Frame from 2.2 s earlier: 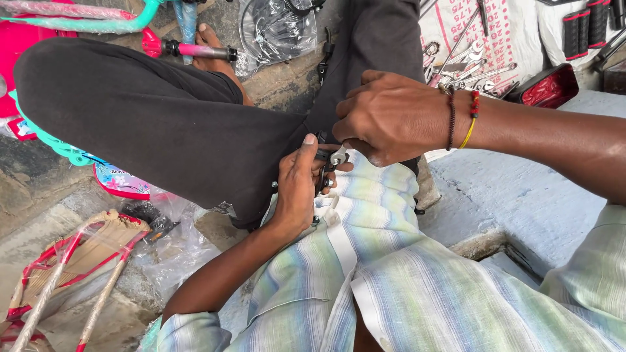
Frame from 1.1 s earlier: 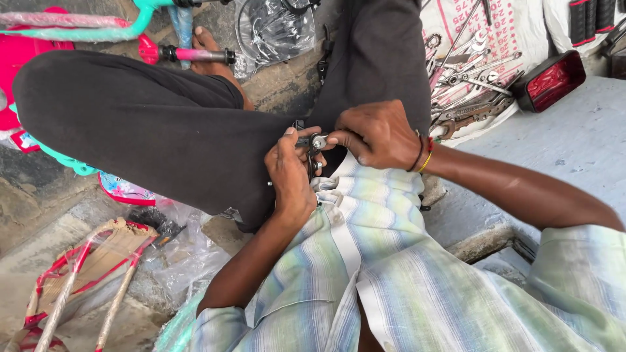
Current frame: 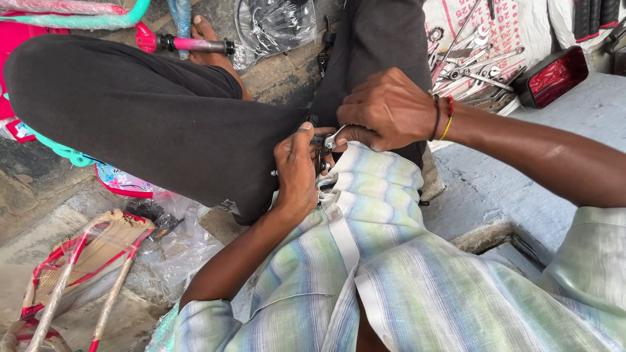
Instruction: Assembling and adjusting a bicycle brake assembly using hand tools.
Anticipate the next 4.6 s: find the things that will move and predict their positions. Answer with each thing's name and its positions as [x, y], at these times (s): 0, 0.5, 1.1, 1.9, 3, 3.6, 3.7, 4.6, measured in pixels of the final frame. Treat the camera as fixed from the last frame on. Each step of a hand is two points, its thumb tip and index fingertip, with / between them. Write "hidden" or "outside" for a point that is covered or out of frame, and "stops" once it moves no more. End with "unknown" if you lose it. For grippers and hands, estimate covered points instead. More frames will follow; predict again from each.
small silver open-end wrench: [335, 137] [354, 74] [313, 172] [332, 156] [313, 133] [336, 122] [329, 136] [326, 140]
black and silver brake caliper: [319, 154] [291, 156] [308, 145] [321, 164] [308, 156] [315, 147] [318, 153] [318, 154]
left hand: [309, 127]/[334, 135] [239, 122]/[266, 145] [277, 137]/[291, 121] [305, 135]/[324, 153] [269, 125]/[309, 131] [279, 121]/[321, 134] [278, 124]/[320, 133] [284, 129]/[322, 135]
right hand: [339, 141]/[355, 125] [346, 96]/[343, 75] [304, 186]/[311, 181] [348, 154]/[338, 155] [323, 145]/[314, 131] [332, 142]/[323, 124] [328, 144]/[321, 127] [354, 133]/[324, 128]

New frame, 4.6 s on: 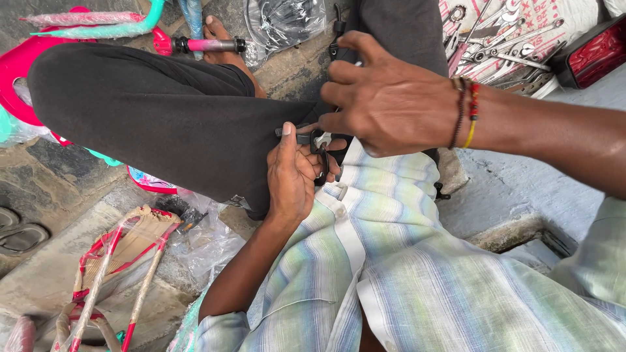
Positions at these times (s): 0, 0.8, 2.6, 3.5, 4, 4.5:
small silver open-end wrench: [326, 137] [329, 138] hidden outside outside [316, 5]
black and silver brake caliper: [319, 152] [319, 157] outside outside stops
clear plastic bag: [283, 24] [283, 24] [283, 24] [283, 24] [280, 13] [292, 9]
left hand: [283, 126]/[326, 129] [284, 132]/[328, 133] outside outside [252, 33]/[242, 24] [276, 37]/[273, 40]
right hand: [355, 128]/[323, 125] [353, 138]/[344, 130] outside outside outside [317, 9]/[322, 4]

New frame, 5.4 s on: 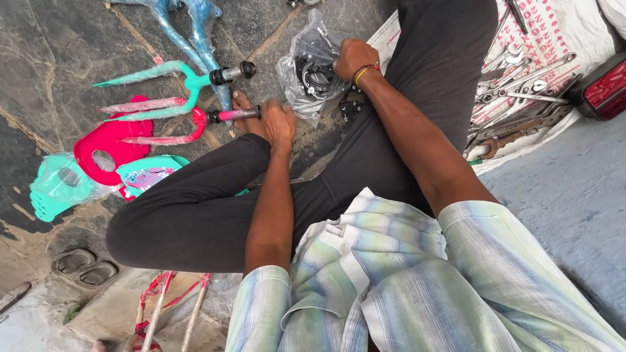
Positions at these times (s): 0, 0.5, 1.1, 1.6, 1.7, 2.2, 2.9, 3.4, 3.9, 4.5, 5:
small silver open-end wrench: [331, 46] [302, 89] [309, 59] [360, 26] [361, 20] [316, 56] [304, 64] [316, 67] hidden hidden [320, 63]
clear plastic bag: [310, 72] [313, 63] [314, 91] [318, 93] [316, 93] [298, 105] [313, 111] [311, 108] [272, 129] [79, 261] [242, 295]
coiled black brake cable: [314, 75] [311, 65] [311, 89] [316, 89] [314, 87] [299, 103] [314, 105] [310, 92] [314, 75] [316, 52] [315, 59]
black and silver brake caliper with cable: hidden hidden hidden hidden hidden hidden hidden hidden [305, 90] [311, 73] [299, 94]
black brake levers: hidden hidden hidden hidden hidden hidden hidden hidden [327, 67] [341, 31] [354, 33]
left hand: [283, 104]/[273, 100] [295, 103]/[273, 81] [293, 79]/[290, 83] [278, 105]/[274, 105] [277, 107]/[273, 106] [290, 103]/[276, 97] [291, 95]/[288, 86] [276, 87]/[287, 88] [241, 102]/[247, 95] [108, 287]/[98, 296] [257, 269]/[247, 272]
right hand: [336, 61]/[348, 52] [306, 90]/[315, 92] [308, 63]/[310, 51] [356, 30]/[358, 31] [353, 32]/[352, 31] [310, 66]/[308, 70] [297, 74]/[299, 80] [309, 66]/[321, 70] [347, 69]/[354, 57] [356, 15]/[352, 23] [321, 80]/[317, 64]

